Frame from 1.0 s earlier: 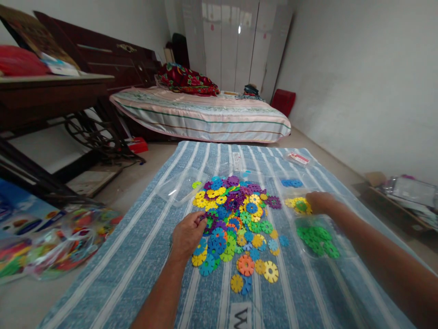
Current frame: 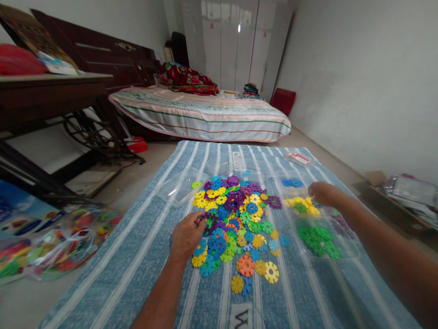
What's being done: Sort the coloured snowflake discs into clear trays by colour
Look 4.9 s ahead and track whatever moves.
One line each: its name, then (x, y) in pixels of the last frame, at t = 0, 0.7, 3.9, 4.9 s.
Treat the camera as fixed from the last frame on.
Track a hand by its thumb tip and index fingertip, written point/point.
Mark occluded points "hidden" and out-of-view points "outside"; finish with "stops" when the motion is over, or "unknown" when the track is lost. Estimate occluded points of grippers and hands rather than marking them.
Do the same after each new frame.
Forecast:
right hand: (313, 196)/(310, 194) (301, 209)/(297, 202) (332, 209)/(338, 214) (240, 247)/(237, 244)

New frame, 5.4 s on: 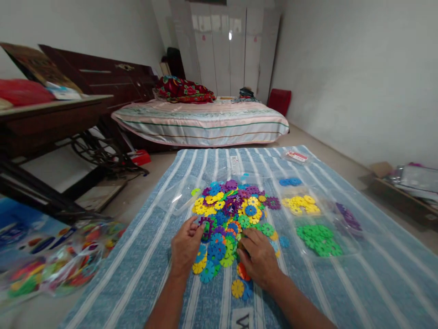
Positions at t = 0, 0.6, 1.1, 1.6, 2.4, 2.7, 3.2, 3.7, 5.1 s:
purple snowflake disc: (203, 222) (239, 243) (352, 220) hidden hidden hidden hidden hidden hidden
purple snowflake disc: hidden (227, 236) (214, 235) (228, 242) stops
left hand: (203, 225)/(198, 217) (229, 242)/(228, 231) (217, 233)/(218, 230) (208, 231)/(208, 227) (214, 232)/(214, 228) (216, 233)/(217, 229) (218, 234)/(219, 232) (220, 234)/(221, 233) (218, 236)/(221, 237)
right hand: (241, 249)/(238, 244) (247, 247)/(242, 247) (352, 210)/(356, 206) (252, 234)/(250, 237) (261, 225)/(258, 223) (262, 223)/(259, 224) (260, 224)/(258, 229) (259, 225)/(257, 232) (258, 228)/(257, 233)

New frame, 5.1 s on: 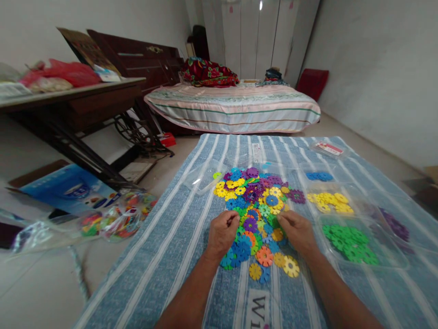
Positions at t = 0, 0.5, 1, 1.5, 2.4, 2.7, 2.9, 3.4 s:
left hand: (237, 218)/(240, 218) (232, 217)/(234, 217) (248, 237)/(246, 228) (246, 240)/(245, 241) (243, 238)/(243, 241) (241, 231)/(240, 235) (240, 227)/(238, 231) (241, 224)/(239, 230)
right hand: (279, 217)/(276, 221) (278, 218)/(277, 223) (277, 217)/(275, 223) (277, 217)/(275, 223) (279, 217)/(276, 222) (278, 217)/(276, 222) (279, 218)/(276, 222) (249, 231)/(247, 223)

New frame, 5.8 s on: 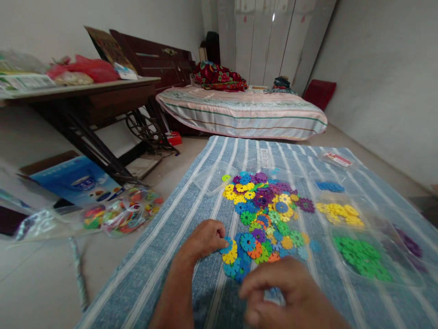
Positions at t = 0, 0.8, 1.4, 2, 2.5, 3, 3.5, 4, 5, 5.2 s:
light blue snowflake disc: (226, 245) (227, 253) (232, 244) (245, 229) (286, 171) stops
yellow snowflake disc: hidden hidden hidden (231, 247) (231, 247) (231, 247) (232, 248) (230, 250) (254, 225) (298, 208)
left hand: (225, 244)/(224, 245) (227, 248)/(223, 247) (234, 238)/(227, 241) (239, 231)/(234, 236) (235, 235)/(231, 237) (232, 251)/(234, 241) (236, 249)/(234, 243) (232, 259)/(234, 248) (264, 222)/(257, 230) (307, 209)/(302, 215)
right hand: (248, 320)/(237, 316) (246, 240)/(247, 246) (255, 203)/(255, 204) (250, 225)/(253, 231) (281, 192)/(279, 192) (290, 210)/(288, 209) (292, 207)/(288, 208) stops

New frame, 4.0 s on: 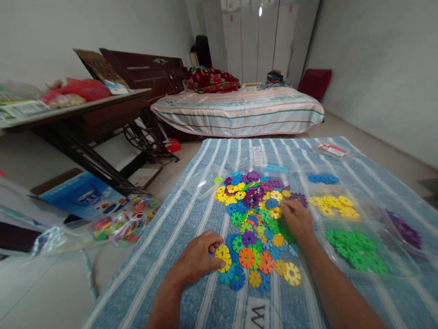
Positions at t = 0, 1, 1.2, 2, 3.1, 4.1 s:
yellow snowflake disc: (222, 253) (243, 227) (286, 206) hidden hidden hidden
yellow snowflake disc: (224, 263) (224, 263) (225, 263) (226, 264) (305, 198) hidden
left hand: (221, 264)/(224, 251) (250, 224)/(243, 233) (291, 207)/(288, 213) (229, 256)/(230, 249) (308, 207)/(306, 203) (276, 229)/(273, 222)

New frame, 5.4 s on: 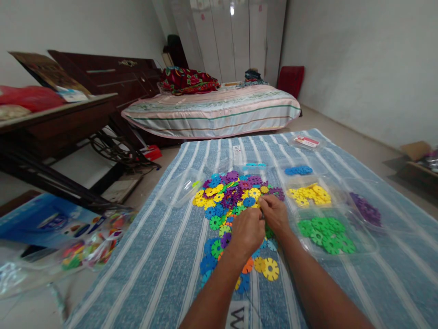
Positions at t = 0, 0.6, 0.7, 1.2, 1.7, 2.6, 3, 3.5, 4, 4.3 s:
left hand: (261, 221)/(262, 224) (259, 228)/(258, 229) (255, 223)/(254, 227) (271, 217)/(273, 219) (242, 216)/(239, 210) (275, 219)/(276, 221) (228, 253)/(227, 252) (229, 269)/(229, 259) (228, 266)/(225, 270) (222, 262)/(222, 270)

